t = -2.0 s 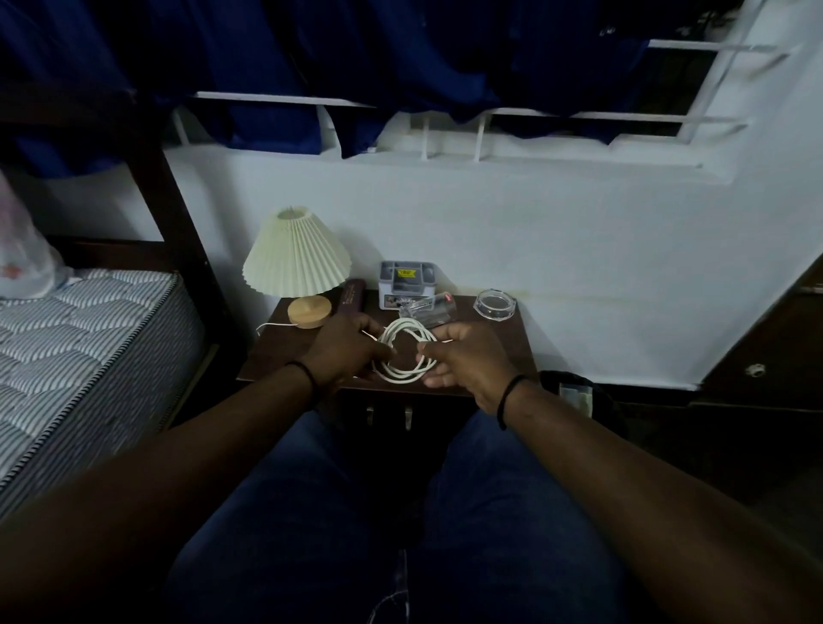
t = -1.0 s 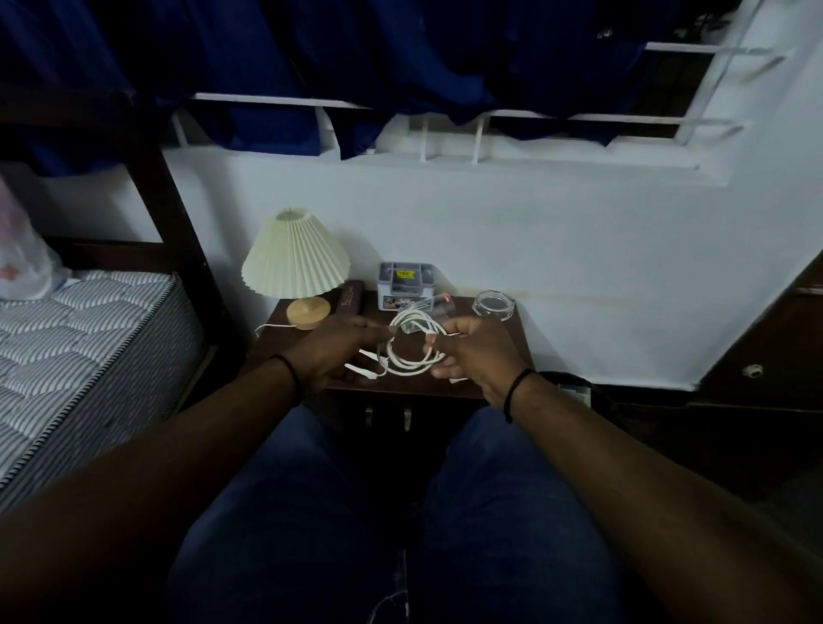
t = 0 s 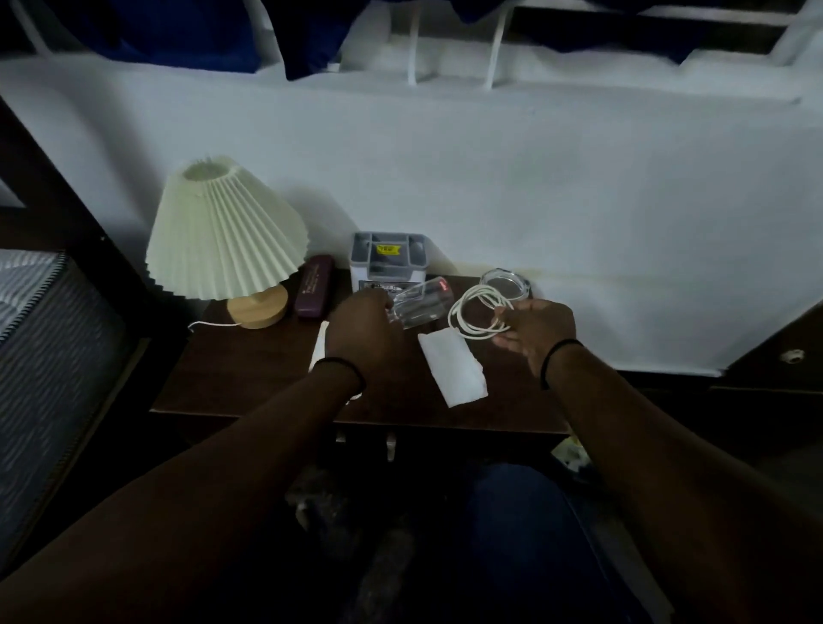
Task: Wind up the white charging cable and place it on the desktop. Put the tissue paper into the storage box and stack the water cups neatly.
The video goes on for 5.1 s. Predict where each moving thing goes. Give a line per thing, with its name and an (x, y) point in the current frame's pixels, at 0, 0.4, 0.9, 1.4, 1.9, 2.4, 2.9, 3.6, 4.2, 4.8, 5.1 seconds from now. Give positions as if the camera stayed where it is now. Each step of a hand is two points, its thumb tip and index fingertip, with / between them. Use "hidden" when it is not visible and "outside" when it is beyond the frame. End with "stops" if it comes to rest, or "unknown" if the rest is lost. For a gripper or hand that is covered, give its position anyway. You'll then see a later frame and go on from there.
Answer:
coiled white charging cable: (481, 313) (485, 308) (477, 308) (452, 289) (446, 286) stops
clear drinking glass: (422, 304) (432, 296) (423, 292) (398, 290) (395, 289) (399, 285) (390, 280) stops
folded white tissue: (453, 367) (453, 367) (453, 367) (453, 367) (453, 367) (453, 367) (453, 367) (442, 361) (416, 336) (438, 221) (429, 223)
left hand: (401, 316)/(393, 320) (422, 319)/(407, 291) (416, 318)/(400, 291) (407, 318)/(385, 294) (408, 315)/(387, 298) (413, 314)/(385, 289) (375, 328)/(360, 311) (401, 342)/(385, 330) (402, 345)/(391, 354) (357, 306)/(362, 312) (346, 298)/(353, 301)
right hand: (495, 311)/(500, 307) (498, 308)/(503, 311) (490, 309)/(492, 312) (461, 292)/(471, 290) (470, 290)/(470, 293) (449, 290)/(456, 296) (438, 348)/(480, 337) (430, 344)/(446, 348) (406, 306)/(415, 292) (450, 192)/(454, 189) (439, 197)/(443, 185)

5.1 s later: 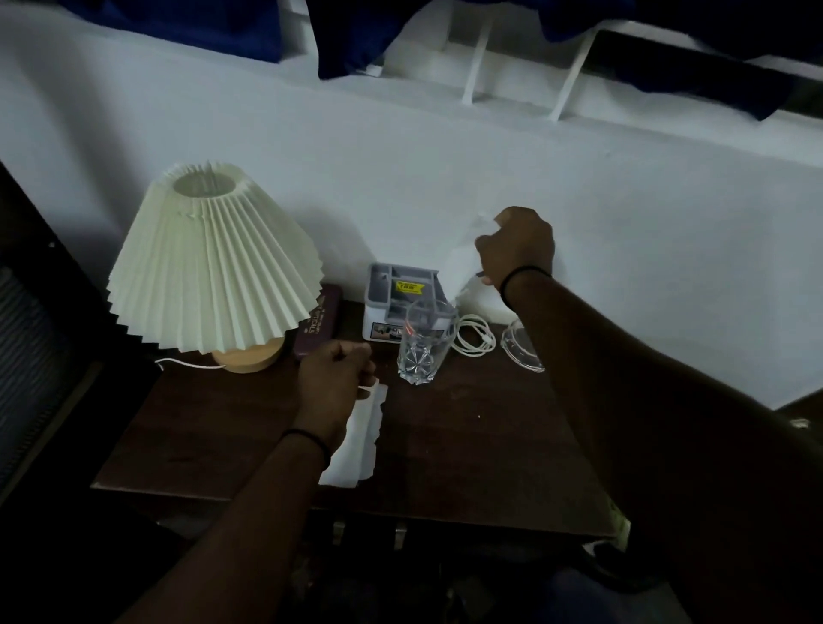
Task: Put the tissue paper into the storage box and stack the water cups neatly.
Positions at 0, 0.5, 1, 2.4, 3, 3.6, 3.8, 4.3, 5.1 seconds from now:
folded white tissue: (463, 264) (454, 277) stops
folded white tissue: (358, 437) (358, 437) (358, 437) (358, 437) (368, 432) (419, 439) (418, 436) (409, 256) (373, 259)
left hand: (362, 349)/(369, 353) (358, 350)/(365, 351) (353, 347)/(360, 350) (326, 419)/(295, 408) (360, 411)/(340, 420) (396, 425)/(395, 423) (397, 426)/(391, 413) (341, 374)/(344, 377) (353, 350)/(357, 359)
right hand: (486, 239)/(488, 224) (487, 247)/(489, 240) (481, 247)/(484, 238) (397, 404)/(392, 408) (405, 411)/(399, 409) (410, 394)/(426, 381) (412, 386)/(433, 380) (439, 213)/(443, 196) (398, 226)/(398, 218)

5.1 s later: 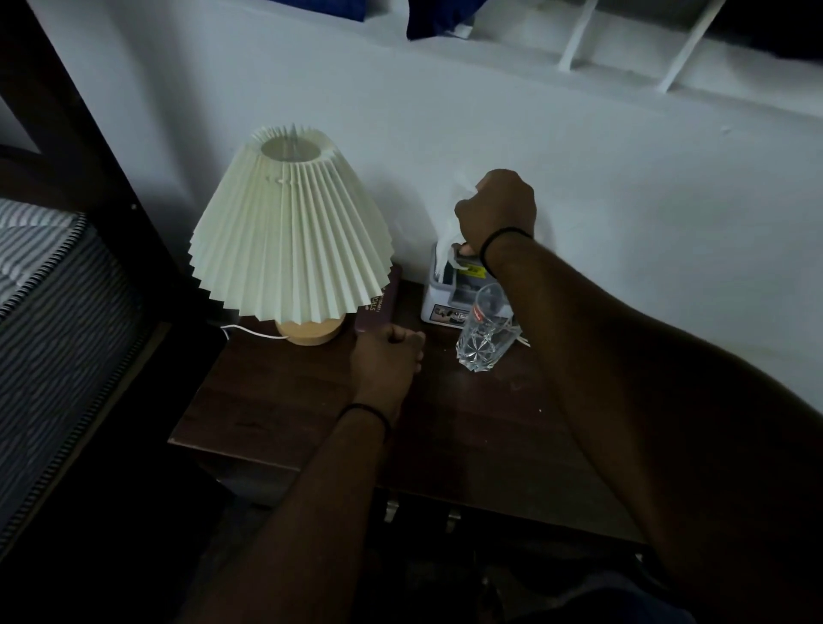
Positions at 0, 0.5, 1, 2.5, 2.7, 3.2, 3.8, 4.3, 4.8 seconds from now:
clear drinking glass: (487, 329) (487, 329) (487, 329) (494, 337) (505, 357) (524, 378) (514, 374) (501, 377) (500, 379)
round glass dish: (601, 341) (601, 341) (601, 341) (601, 341) (601, 341) (610, 338) (586, 361) (546, 427) (576, 427)
left hand: (417, 331)/(421, 341) (419, 334)/(421, 344) (418, 333)/(420, 343) (463, 363)/(440, 330) (507, 385)/(494, 334) (550, 406)/(514, 346) (538, 397)/(508, 341) (528, 399)/(496, 341) (534, 407)/(495, 344)
right hand: (475, 204)/(474, 196) (491, 204)/(487, 198) (474, 228)/(474, 228) (472, 320)/(509, 296) (483, 347)/(516, 316) (608, 360)/(601, 341) (567, 370)/(584, 349) (521, 449)/(537, 399) (619, 395)/(558, 424)

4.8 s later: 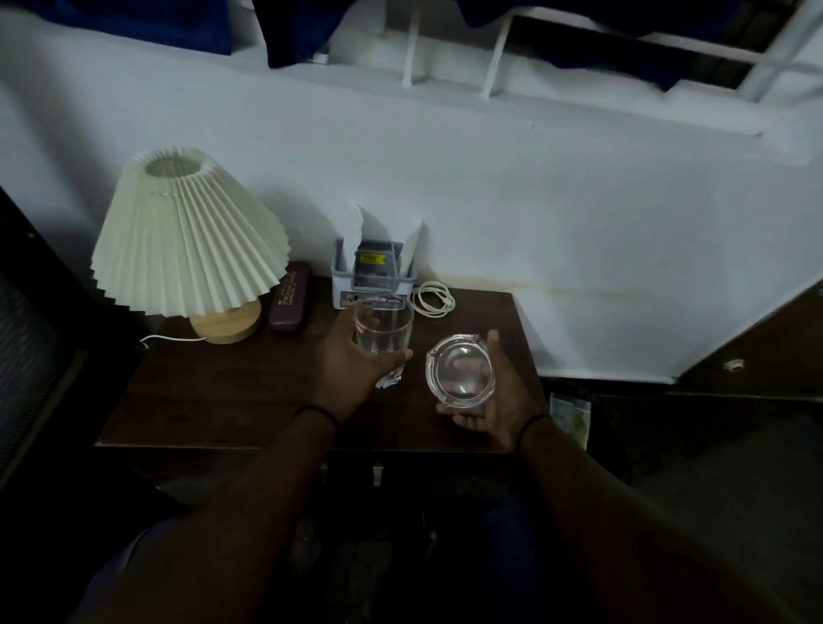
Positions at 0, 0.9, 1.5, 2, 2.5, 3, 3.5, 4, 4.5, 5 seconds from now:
clear drinking glass: (383, 337) (402, 337) (421, 340) (462, 341) (459, 349) (461, 353) (463, 352) (494, 322) (499, 287) (497, 282)
round glass dish: (460, 371) (447, 376) (448, 379) (448, 379) (448, 379) (448, 379) (452, 371) (486, 340) (494, 307) (491, 303)
left hand: (414, 355)/(381, 311) (429, 354)/(398, 312) (432, 359)/(415, 303) (420, 393)/(403, 344) (430, 396)/(415, 352) (420, 391)/(421, 352) (412, 384)/(423, 356) (451, 363)/(455, 327) (474, 333)/(470, 302) (463, 338)/(469, 301)
right hand: (485, 338)/(448, 372) (476, 337)/(478, 354) (406, 334)/(436, 302) (452, 327)/(485, 313) (443, 343)/(480, 324) (444, 359)/(491, 330) (431, 397)/(471, 364) (465, 357)/(507, 331) (482, 326)/(516, 296) (486, 326)/(512, 292)

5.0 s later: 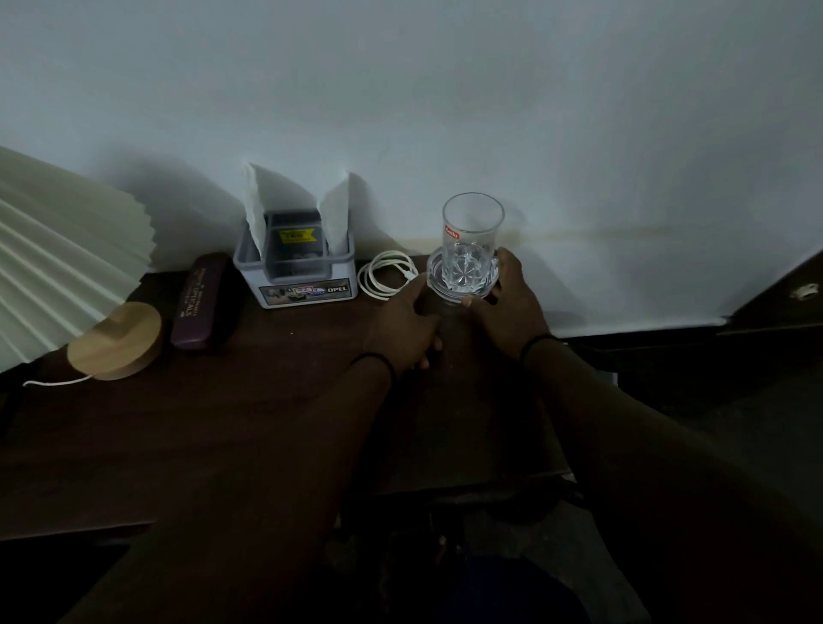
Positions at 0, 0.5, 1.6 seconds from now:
left hand: (432, 323)/(436, 272) (434, 326)/(430, 271) (424, 326)/(422, 285)
right hand: (464, 302)/(494, 251) (459, 300)/(498, 259) (458, 299)/(493, 269)

